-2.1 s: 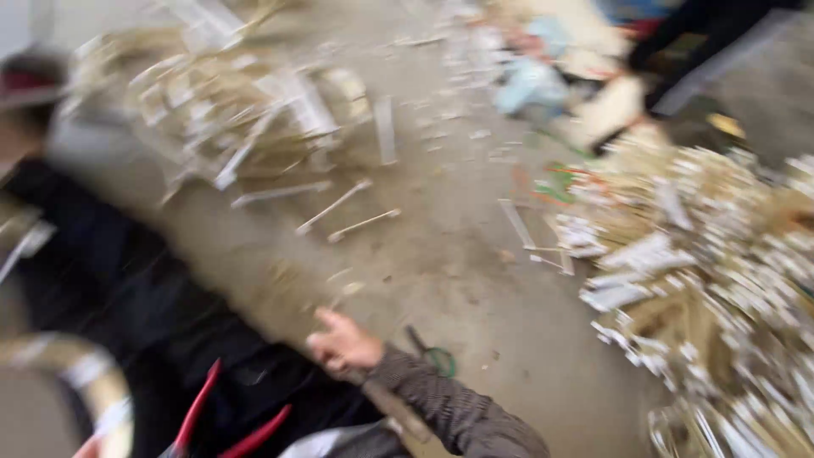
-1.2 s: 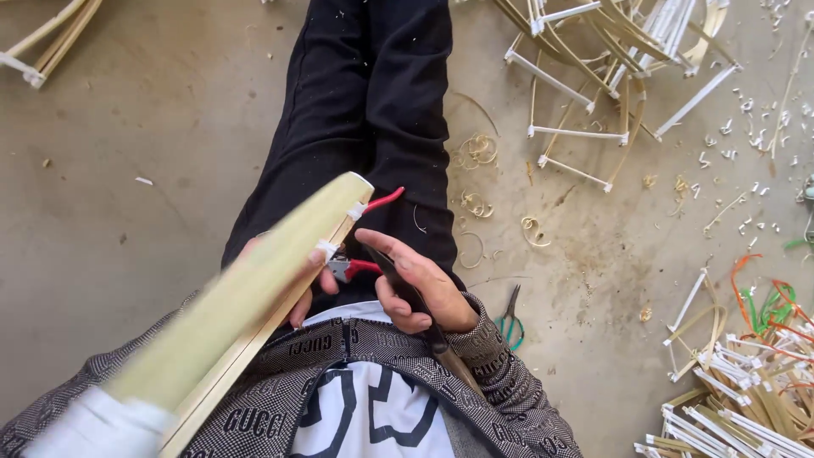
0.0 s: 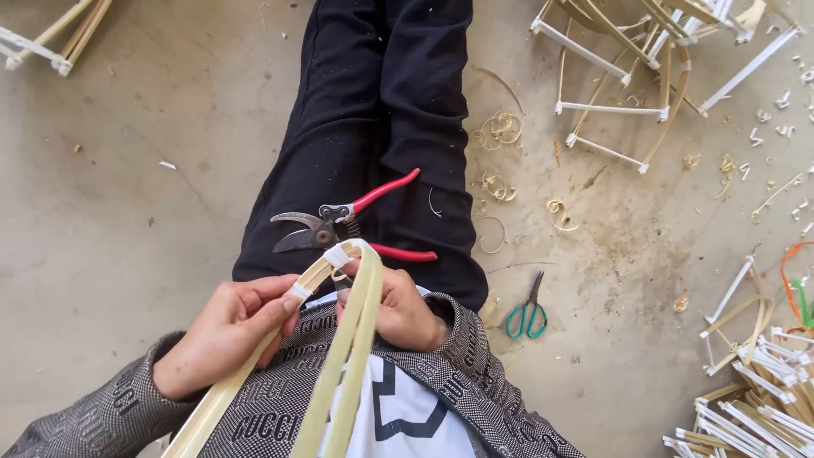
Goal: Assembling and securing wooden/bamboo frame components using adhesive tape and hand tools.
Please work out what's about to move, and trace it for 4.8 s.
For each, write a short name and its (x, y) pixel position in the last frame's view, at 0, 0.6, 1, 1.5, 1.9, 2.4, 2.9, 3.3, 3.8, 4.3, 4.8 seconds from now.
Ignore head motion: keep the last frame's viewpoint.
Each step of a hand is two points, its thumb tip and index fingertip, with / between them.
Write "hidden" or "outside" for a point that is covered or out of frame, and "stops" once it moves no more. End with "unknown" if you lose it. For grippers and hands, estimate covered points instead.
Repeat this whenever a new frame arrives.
U-shaped bamboo frame with white tape: (324, 350) (320, 346) (340, 349) (313, 350) (313, 364) (321, 355) (316, 352) (325, 346) (313, 356) (293, 349) (338, 275)
carving knife with wooden handle: (343, 285) (380, 333) (346, 301) (323, 290) (365, 344) (373, 340) (374, 334) (375, 336) (370, 336) (370, 326) (388, 317)
left hand: (296, 299)/(316, 286) (296, 297)/(318, 274) (305, 279)/(327, 263) (300, 288)/(322, 273) (285, 308)/(305, 291) (290, 301)/(308, 284) (296, 295)/(312, 275) (300, 290)/(317, 273) (294, 298)/(311, 280) (301, 293)/(320, 280) (323, 285)/(349, 273)
right hand: (342, 297)/(328, 270) (350, 291)/(336, 263) (342, 289)/(327, 254) (331, 297)/(319, 269) (332, 301)/(319, 296) (338, 296)/(323, 275) (339, 293)/(324, 265) (333, 298)/(323, 262) (331, 293)/(319, 270) (345, 283)/(325, 281) (362, 269)/(345, 262)

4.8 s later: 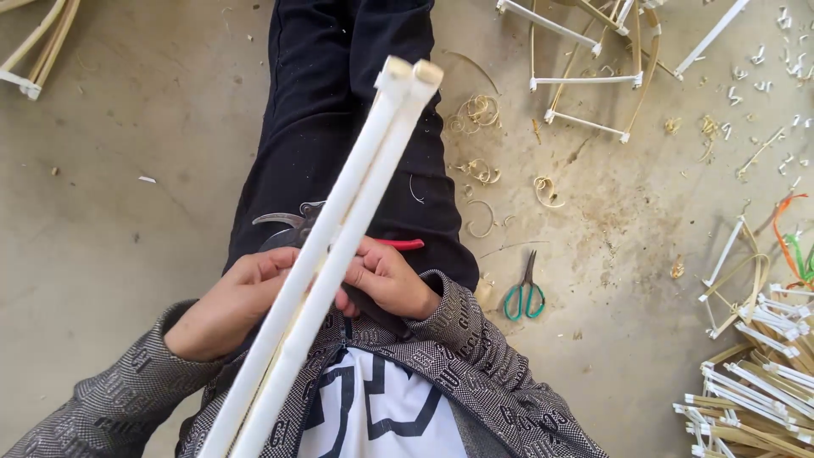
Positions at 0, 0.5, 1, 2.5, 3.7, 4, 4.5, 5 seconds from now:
U-shaped bamboo frame with white tape: (318, 274) (346, 285) (197, 142) (330, 155) (324, 241) (349, 270) (347, 297) (342, 308)
carving knife with wooden handle: (375, 312) (348, 267) hidden (400, 260) (381, 307) (339, 265) (344, 284) (331, 303)
left hand: (303, 285)/(330, 271) (309, 269)/(326, 237) (298, 243)/(325, 226) (263, 202)/(290, 182) (287, 233)/(311, 236) (298, 239)/(319, 244) (298, 252)/(314, 259) (290, 278)/(305, 283)
right hand: (343, 266)/(327, 260) (335, 292)/(344, 227) (347, 251)/(317, 217) (383, 216)/(367, 222) (339, 261)/(320, 232) (335, 260)/(322, 223) (328, 272)/(313, 235) (318, 291)/(312, 264)

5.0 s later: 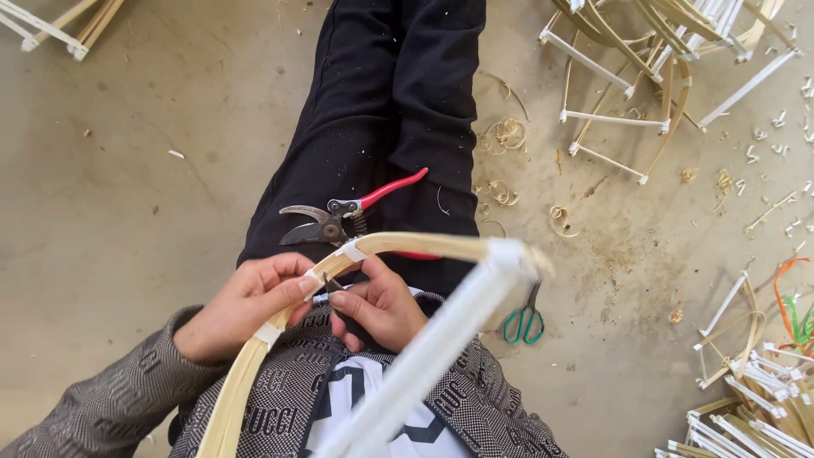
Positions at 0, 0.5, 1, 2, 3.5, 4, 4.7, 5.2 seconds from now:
U-shaped bamboo frame with white tape: (356, 318) (368, 307) (363, 328) (347, 305) (392, 222) (308, 139) (397, 219) (397, 271)
carving knife with wooden handle: (346, 312) (356, 307) (348, 316) (340, 294) (370, 306) (394, 242) (450, 315) (400, 228)
left hand: (311, 282)/(323, 288) (314, 264)/(327, 271) (308, 279)/(319, 285) (304, 281)/(315, 289) (326, 270)/(348, 253) (358, 226)/(380, 200) (320, 269)/(343, 236) (323, 250)/(344, 248)
right hand: (336, 298)/(332, 270) (343, 287)/(335, 249) (336, 295)/(326, 270) (340, 295)/(322, 260) (348, 311)/(347, 268) (381, 239)/(385, 206) (432, 229)/(404, 196) (404, 238)/(387, 210)

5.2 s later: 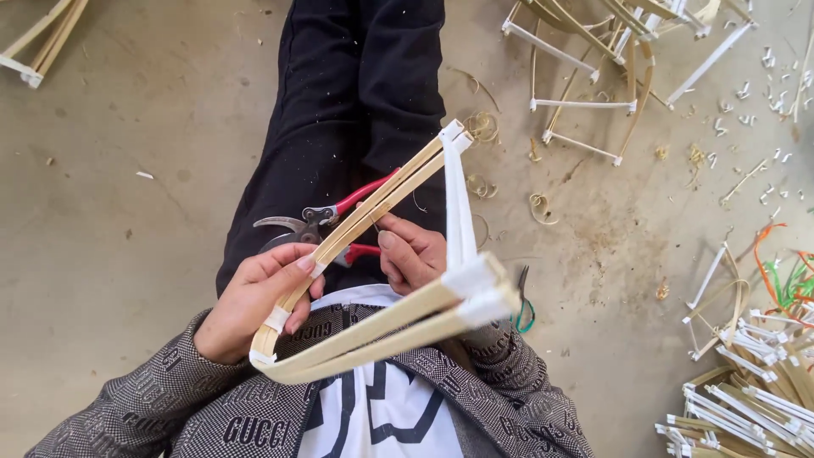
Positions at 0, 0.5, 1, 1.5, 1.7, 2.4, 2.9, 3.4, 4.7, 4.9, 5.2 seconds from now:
U-shaped bamboo frame with white tape: (382, 274) (388, 276) (382, 295) (344, 271) (385, 282) (334, 306) (378, 294) (348, 300) (327, 347) (345, 324) (348, 319)
carving knife with wooden handle: (382, 232) (362, 298) (352, 303) (355, 299) (357, 297) (352, 301) (348, 303) (377, 270) (400, 292) (368, 288) (355, 276)
left hand: (307, 259)/(328, 255) (307, 258)/(324, 266) (310, 264)/(324, 274) (278, 285)/(291, 290) (304, 266)/(318, 274) (278, 306)/(288, 314) (301, 278)/(312, 285) (280, 299)/(290, 307) (260, 317)/(279, 319) (274, 298)/(292, 297) (300, 280)/(323, 281)
right hand: (386, 240)/(368, 214) (355, 284)/(338, 256) (342, 295)/(329, 255) (388, 251)/(388, 206) (347, 282)/(340, 242) (366, 259)/(363, 250) (337, 296)/(323, 262) (373, 256)/(369, 228) (390, 252)/(384, 248) (364, 269)/(359, 272) (351, 288)/(347, 254)

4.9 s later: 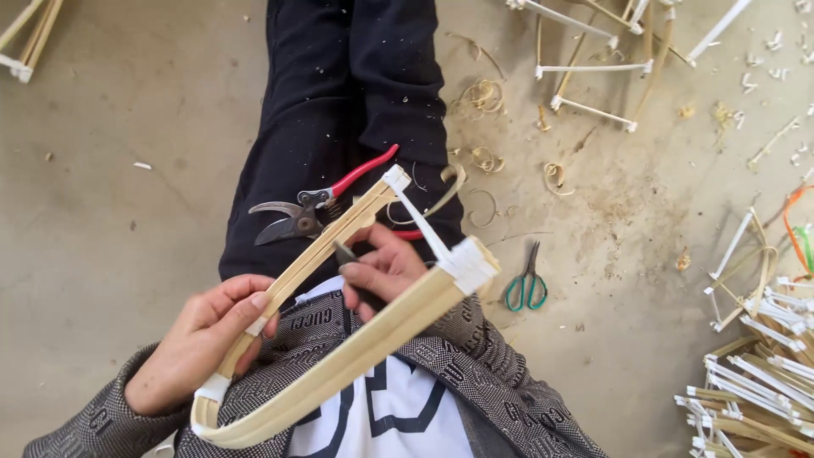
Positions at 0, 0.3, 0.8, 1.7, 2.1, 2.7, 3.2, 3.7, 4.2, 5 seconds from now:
U-shaped bamboo frame with white tape: (337, 318) (339, 313) (370, 345) (364, 351) (329, 367) (339, 362) (322, 319) (298, 280) (299, 278) (281, 155)
carving knife with wooden handle: (359, 280) (343, 269) (334, 316) (344, 308) (390, 300) (393, 304) (366, 248) (373, 266) (373, 246) (509, 115)
left hand: (261, 295)/(282, 293) (286, 275)/(311, 276) (281, 294)/(303, 295) (284, 312)/(315, 297) (252, 337)/(280, 323) (253, 336)/(281, 315) (257, 293)/(289, 275) (251, 272)/(277, 255) (262, 271)/(286, 255) (351, 229)/(381, 226)
right hand: (353, 261)/(349, 264) (340, 281)/(334, 246) (326, 306)/(313, 272) (341, 306)/(334, 252) (364, 282)/(358, 255) (372, 270)/(368, 247) (365, 269)/(383, 235) (365, 263)/(364, 224) (360, 223)/(354, 184) (482, 109)/(512, 68)

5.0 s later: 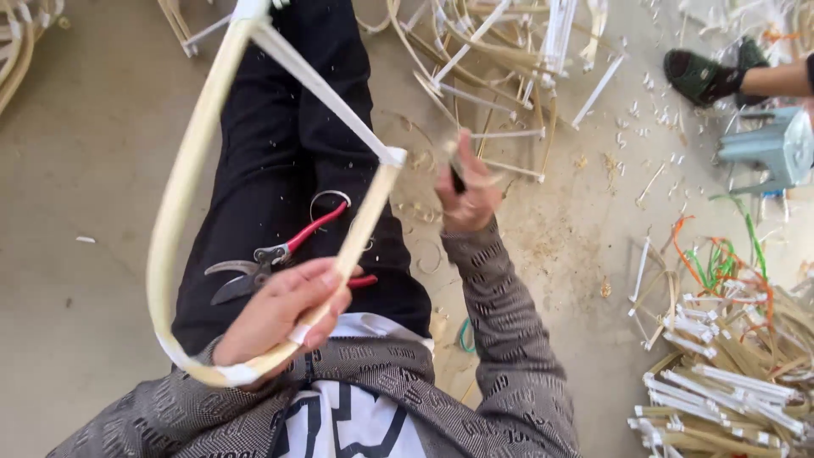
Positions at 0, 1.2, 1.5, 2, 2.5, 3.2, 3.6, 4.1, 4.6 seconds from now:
U-shaped bamboo frame with white tape: (267, 210) (411, 211) (388, 204) (346, 172) (392, 232) (407, 265) (426, 301) (425, 290) (392, 310)
carving knife with wooden handle: (457, 176) (403, 197) (401, 171) (381, 299) (331, 299) (323, 314) (319, 324) (319, 336) (388, 313)
left hand: (329, 272)/(356, 270) (274, 205)/(310, 183) (268, 203)/(307, 183) (254, 199)/(282, 170) (278, 212)/(309, 195) (270, 238)/(300, 230) (278, 257)/(307, 254) (271, 264)/(302, 263) (255, 294)/(284, 296)
right hand: (434, 171)/(455, 141) (389, 129)/(356, 137) (408, 85)/(384, 75) (351, 227)/(330, 226) (308, 276)/(303, 228) (311, 292)/(303, 247) (311, 311)/(303, 261) (307, 321)/(306, 261) (354, 281)/(348, 265)

